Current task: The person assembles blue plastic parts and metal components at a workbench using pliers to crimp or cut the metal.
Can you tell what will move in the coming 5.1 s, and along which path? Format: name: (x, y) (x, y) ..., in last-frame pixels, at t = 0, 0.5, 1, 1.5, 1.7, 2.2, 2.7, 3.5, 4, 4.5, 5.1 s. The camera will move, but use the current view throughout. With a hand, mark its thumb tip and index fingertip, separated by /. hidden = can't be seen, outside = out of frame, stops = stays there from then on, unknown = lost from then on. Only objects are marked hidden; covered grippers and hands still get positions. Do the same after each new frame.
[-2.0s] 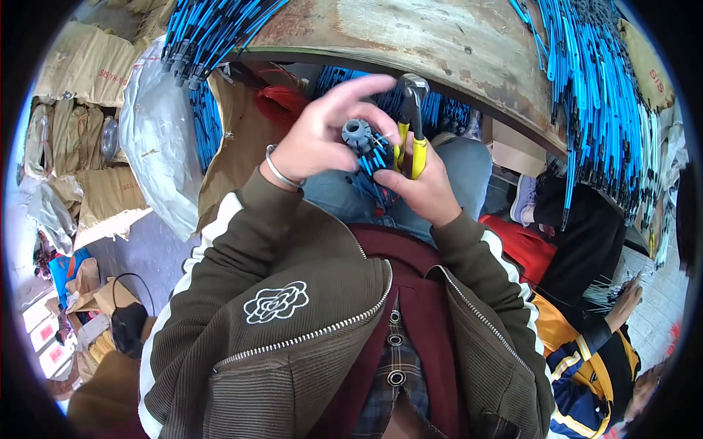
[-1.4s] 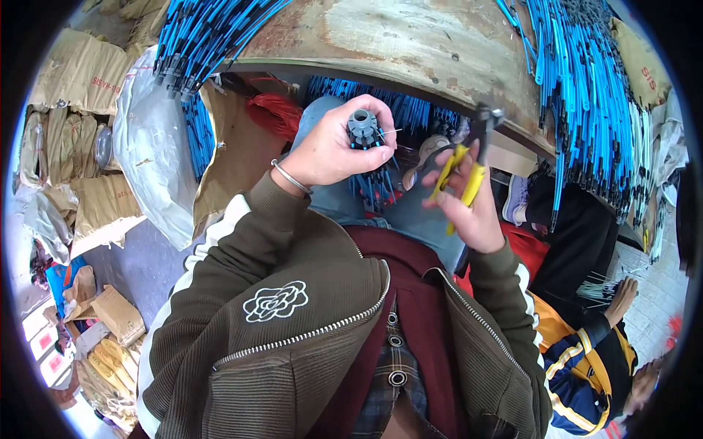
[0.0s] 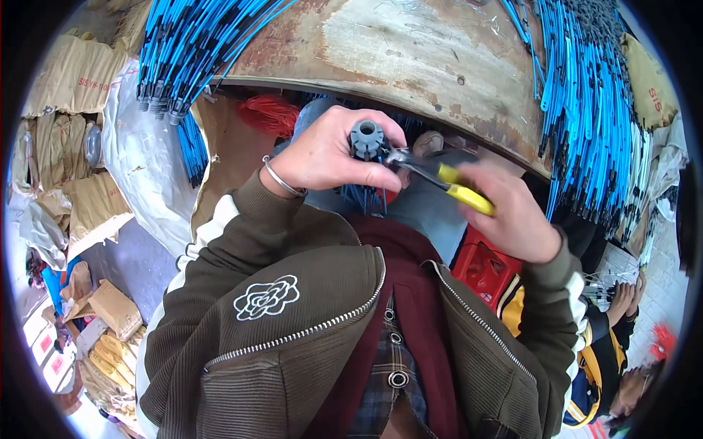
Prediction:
yellow-handled pliers: (442, 181) (452, 200) (443, 218) (421, 221) (429, 233) (426, 168) (517, 160) stops
blue umbrella rib assembly: (368, 170) (372, 188) (374, 208) (362, 210) (356, 217) (345, 194) (319, 152) (457, 246) (417, 228) (399, 240) (408, 226)
left hand: (395, 191)/(402, 149) (393, 217)/(407, 174) (402, 231)/(407, 196) (384, 224)/(387, 190) (376, 230)/(384, 198) (363, 166)/(360, 137) (161, 112)/(187, 101) (360, 154)/(388, 177) (379, 178)/(387, 157) (377, 224)/(390, 211) (392, 212)/(398, 199)
right hand: (463, 206)/(459, 156) (478, 228)/(476, 174) (457, 253)/(457, 196) (431, 246)/(428, 214) (440, 269)/(436, 233) (445, 202)/(456, 168) (411, 283)/(397, 250) (458, 272)/(490, 262) (424, 249)/(452, 238) (405, 243)/(423, 229) (410, 228)/(431, 207)

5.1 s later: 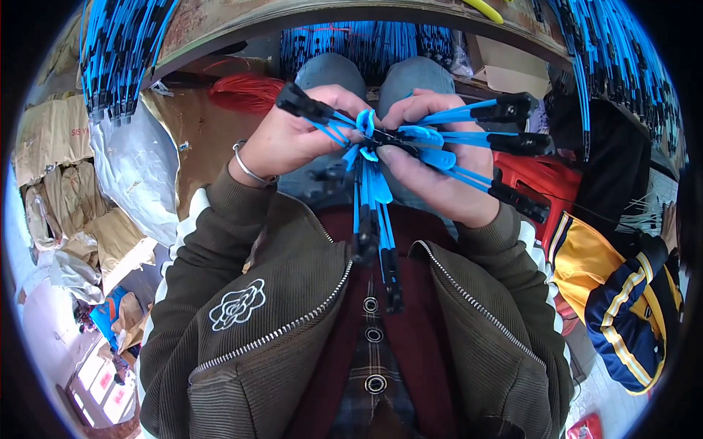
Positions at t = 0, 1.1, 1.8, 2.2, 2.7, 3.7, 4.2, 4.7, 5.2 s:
blue umbrella rib assembly: (387, 151) (390, 148) (388, 152) (405, 168) (378, 162) (371, 159) (430, 142) (428, 139) (444, 134)
left hand: (358, 138)/(365, 121) (361, 134)/(383, 115) (372, 146)/(391, 139) (394, 159)/(403, 151) (331, 129)/(349, 131) (338, 123)/(360, 126) (333, 124)/(338, 123) (370, 139)/(368, 127) (400, 136)/(407, 126)
right hand: (391, 155)/(405, 113) (387, 148)/(421, 76) (397, 148)/(435, 74) (401, 151)/(454, 62) (429, 147)/(453, 77) (426, 138)/(440, 95) (442, 121)/(458, 86) (454, 116)/(472, 81) (457, 113)/(474, 79)

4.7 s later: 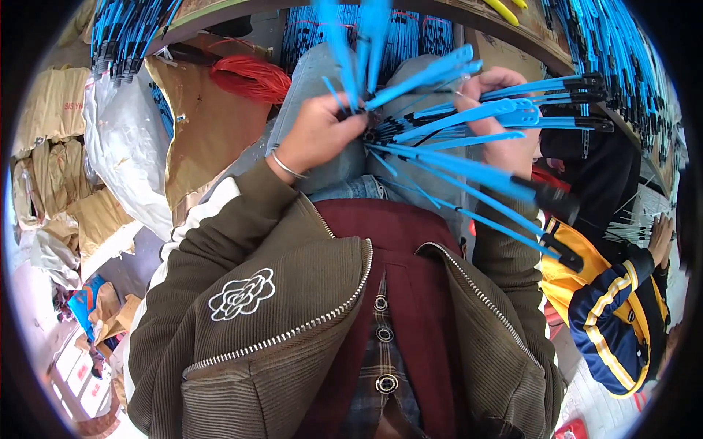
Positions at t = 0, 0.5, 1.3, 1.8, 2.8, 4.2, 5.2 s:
blue umbrella rib assembly: (428, 130) (446, 125) (455, 116) (460, 118) (469, 112) (440, 132) (427, 145)
left hand: (368, 129)/(366, 117) (401, 125)/(408, 116) (411, 94)/(407, 91) (411, 103)/(403, 101) (419, 120)/(415, 110) (400, 122)/(420, 99) (403, 110)/(386, 107)
right hand: (459, 105)/(477, 75) (462, 103)/(480, 73) (474, 87)/(490, 73) (480, 86)/(500, 75) (477, 81)/(494, 70) (446, 104)/(458, 80) (431, 109)/(453, 86)

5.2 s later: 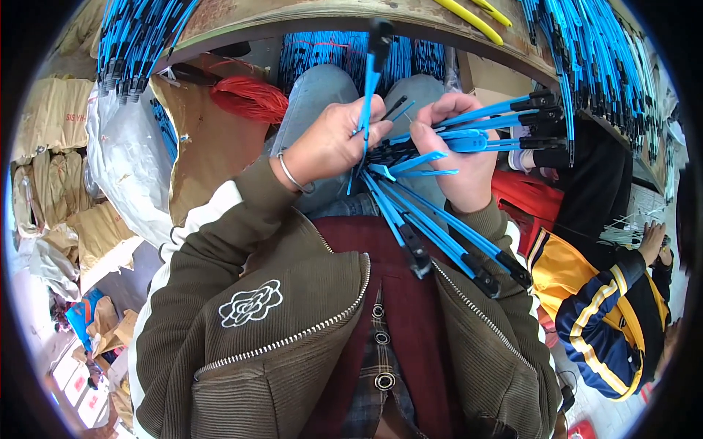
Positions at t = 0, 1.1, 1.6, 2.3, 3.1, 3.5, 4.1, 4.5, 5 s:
blue umbrella rib assembly: (412, 162) (424, 161) (428, 164) (416, 148) (416, 98) (363, 82) (342, 82) (340, 91) (328, 138)
left hand: (389, 131)/(374, 128) (391, 138)/(394, 131) (393, 143)/(392, 139) (390, 130)/(403, 116) (409, 102)/(416, 96) (350, 78)/(363, 86) (334, 91)/(342, 82) (334, 95)/(340, 88) (303, 138)/(311, 129)
right hand: (413, 129)/(433, 106) (424, 119)/(445, 106) (431, 121)/(446, 109) (442, 90)/(456, 83) (425, 63)/(441, 61) (371, 90)/(377, 46) (359, 96)/(353, 64) (353, 85)/(362, 62) (408, 168)/(425, 43)

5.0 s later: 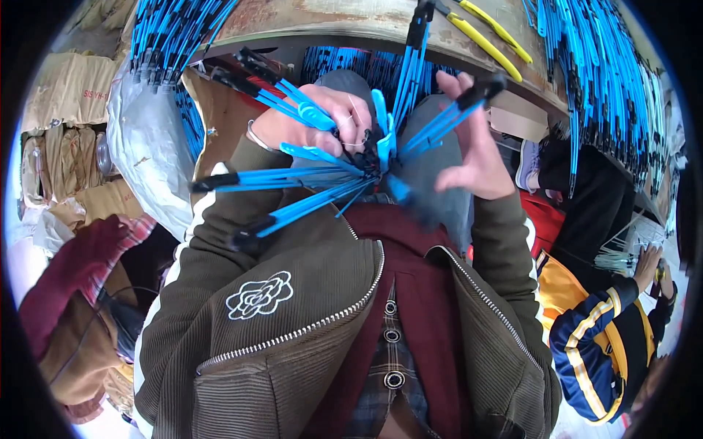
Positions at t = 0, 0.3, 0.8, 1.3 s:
blue umbrella rib assembly: (362, 154) (364, 170) (366, 161) (359, 161)
left hand: (341, 151)/(348, 143) (350, 182)/(358, 173) (362, 153)/(366, 148) (356, 159)/(358, 148)
right hand: (431, 189)/(456, 75) (390, 196)/(394, 121) (392, 185)/(409, 126) (384, 230)/(405, 114)

